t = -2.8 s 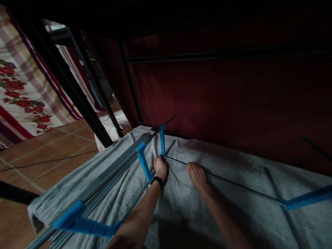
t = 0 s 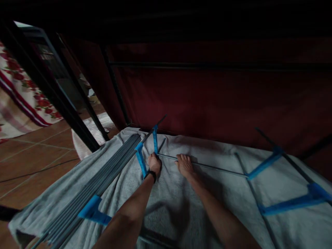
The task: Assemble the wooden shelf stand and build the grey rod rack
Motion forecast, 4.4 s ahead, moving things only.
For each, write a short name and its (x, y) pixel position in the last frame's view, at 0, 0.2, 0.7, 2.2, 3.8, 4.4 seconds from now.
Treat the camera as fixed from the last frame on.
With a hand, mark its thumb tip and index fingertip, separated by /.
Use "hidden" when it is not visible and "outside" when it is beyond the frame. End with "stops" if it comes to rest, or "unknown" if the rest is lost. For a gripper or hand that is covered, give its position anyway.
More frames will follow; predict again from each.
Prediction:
grey rod rack frame with blue brackets: (189, 187) (195, 199) (189, 222) (195, 217) (193, 199) (194, 200)
left hand: (156, 160)/(157, 155) (159, 163)/(156, 154) (132, 246)/(135, 238) (144, 241)/(143, 223) (162, 217)/(165, 212) (162, 216)/(164, 213)
right hand: (177, 162)/(177, 158) (182, 179)/(180, 175) (167, 244)/(166, 235) outside unknown

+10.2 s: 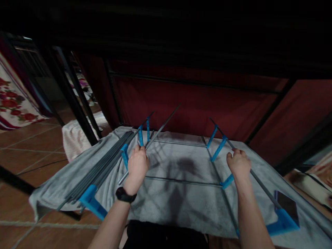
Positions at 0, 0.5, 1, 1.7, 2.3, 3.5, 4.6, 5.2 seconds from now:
grey rod rack frame with blue brackets: (181, 173) (179, 171) (174, 189) (174, 182) (174, 182) (174, 172) stops
grey metal rod: (155, 137) (137, 132) (119, 151) (148, 152) (167, 153) (168, 138) (169, 129) (169, 127)
left hand: (143, 155)/(144, 153) (133, 141)/(134, 140) (109, 171)/(112, 164) unknown
right hand: (230, 154)/(234, 150) (236, 152)/(233, 151) (246, 172)/(244, 169) (205, 155)/(205, 154) (205, 142)/(207, 144) (216, 141)/(215, 139) stops

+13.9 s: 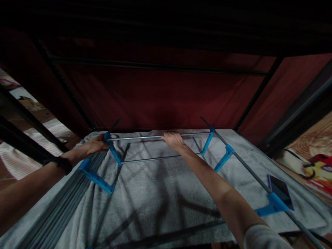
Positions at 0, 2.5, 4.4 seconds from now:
grey rod rack frame with blue brackets: (163, 187) (166, 186) (171, 185)
left hand: (113, 148)/(112, 138) (105, 159)/(102, 155) (116, 150)/(113, 147)
right hand: (161, 139)/(165, 138) (206, 166)/(205, 165) (216, 164)/(217, 164)

